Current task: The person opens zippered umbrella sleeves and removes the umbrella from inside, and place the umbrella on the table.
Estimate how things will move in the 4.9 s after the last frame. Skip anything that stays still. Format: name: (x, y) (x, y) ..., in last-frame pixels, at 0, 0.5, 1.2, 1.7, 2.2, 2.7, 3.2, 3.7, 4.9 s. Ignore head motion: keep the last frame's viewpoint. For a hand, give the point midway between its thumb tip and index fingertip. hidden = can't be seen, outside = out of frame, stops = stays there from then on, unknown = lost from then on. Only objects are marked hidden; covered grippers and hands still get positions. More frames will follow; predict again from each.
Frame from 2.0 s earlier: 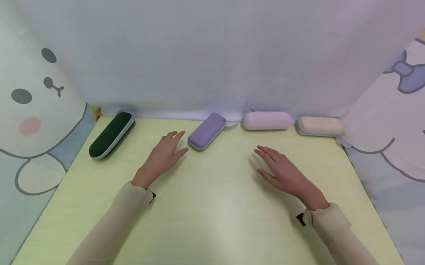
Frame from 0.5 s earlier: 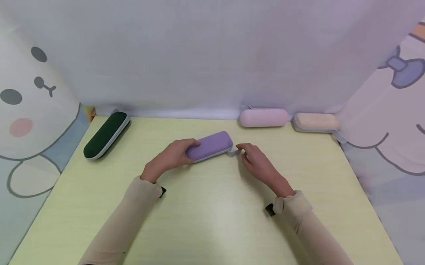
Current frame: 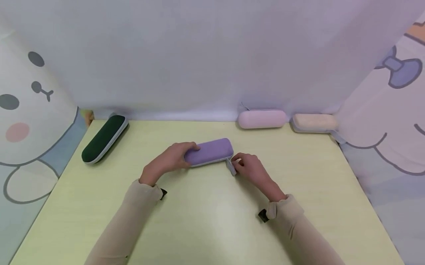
purple zippered umbrella case: (209, 152) (209, 154) (212, 156) (212, 159) (212, 160) (212, 160) (212, 162) (213, 164) (213, 165)
left hand: (195, 159) (194, 161) (205, 160) (204, 161) (204, 163) (205, 163) (204, 164) stops
right hand: (233, 163) (230, 169) (234, 176) (241, 174) (240, 172) (238, 171) (239, 169) (240, 167) (237, 160)

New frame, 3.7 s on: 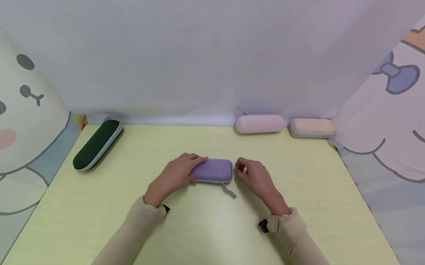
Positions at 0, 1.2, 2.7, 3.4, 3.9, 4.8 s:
right hand: (238, 173) (235, 165) (229, 160) (226, 159) (226, 160) (219, 159)

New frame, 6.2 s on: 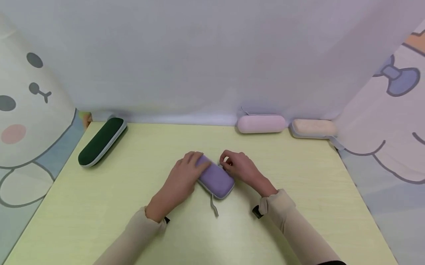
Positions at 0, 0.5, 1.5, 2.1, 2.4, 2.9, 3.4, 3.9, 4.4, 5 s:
left hand: (202, 172) (228, 202) (215, 204) (206, 197) (207, 197) (207, 197) (206, 198) (203, 200) stops
right hand: (221, 165) (223, 168) (226, 188) (224, 194) (224, 194) (227, 189) (230, 184) (234, 181) (238, 182) (240, 178)

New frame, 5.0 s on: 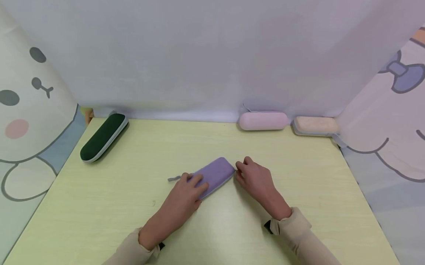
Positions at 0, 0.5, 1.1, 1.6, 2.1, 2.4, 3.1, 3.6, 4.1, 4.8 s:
purple zippered umbrella case: (211, 177) (212, 180) (214, 183) (214, 184) stops
left hand: (202, 197) (203, 199) (201, 200) (199, 196) (200, 188) (205, 186) stops
right hand: (241, 175) (241, 173) (241, 171) (244, 179) (245, 191) (246, 192) (240, 182) (236, 179) (231, 176) (221, 173)

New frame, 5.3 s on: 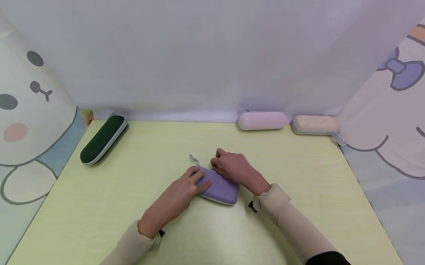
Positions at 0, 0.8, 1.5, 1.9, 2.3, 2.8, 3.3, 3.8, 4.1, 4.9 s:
purple zippered umbrella case: (215, 186) (214, 187) (213, 185) (213, 179) (213, 175) stops
left hand: (203, 187) (202, 190) (197, 187) (199, 173) (199, 163) (203, 173) (211, 189) (211, 187) (206, 189) (206, 186)
right hand: (214, 171) (214, 170) (226, 190) (231, 176) (231, 169) (232, 156) stops

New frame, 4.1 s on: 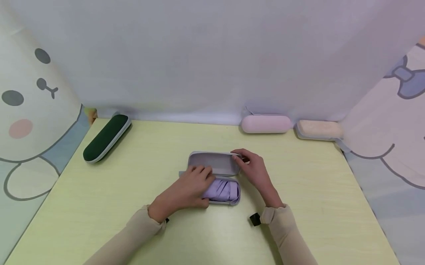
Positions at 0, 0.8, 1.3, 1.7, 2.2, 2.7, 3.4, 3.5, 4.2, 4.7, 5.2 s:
purple zippered umbrella case: (213, 175) (214, 175) (214, 178) (215, 176) (215, 176) (215, 176) (214, 169) (214, 165) (213, 137) (213, 131) (213, 131)
folded lavender umbrella: (212, 189) (211, 186) (189, 167) (164, 145) (153, 144) (150, 146) stops
dark green zippered umbrella case: (107, 138) (107, 138) (107, 138) (107, 138) (107, 138) (107, 138) (107, 138) (108, 137) (108, 135) (108, 138) (122, 144)
left hand: (208, 191) (208, 188) (187, 170) (159, 148) (148, 147) (147, 149) (113, 131) (108, 131) (97, 134) (95, 137) (111, 143)
right hand: (232, 156) (234, 158) (236, 158) (238, 160) (238, 160) (239, 161) (239, 154) (240, 150) (240, 130) (236, 130) (238, 133)

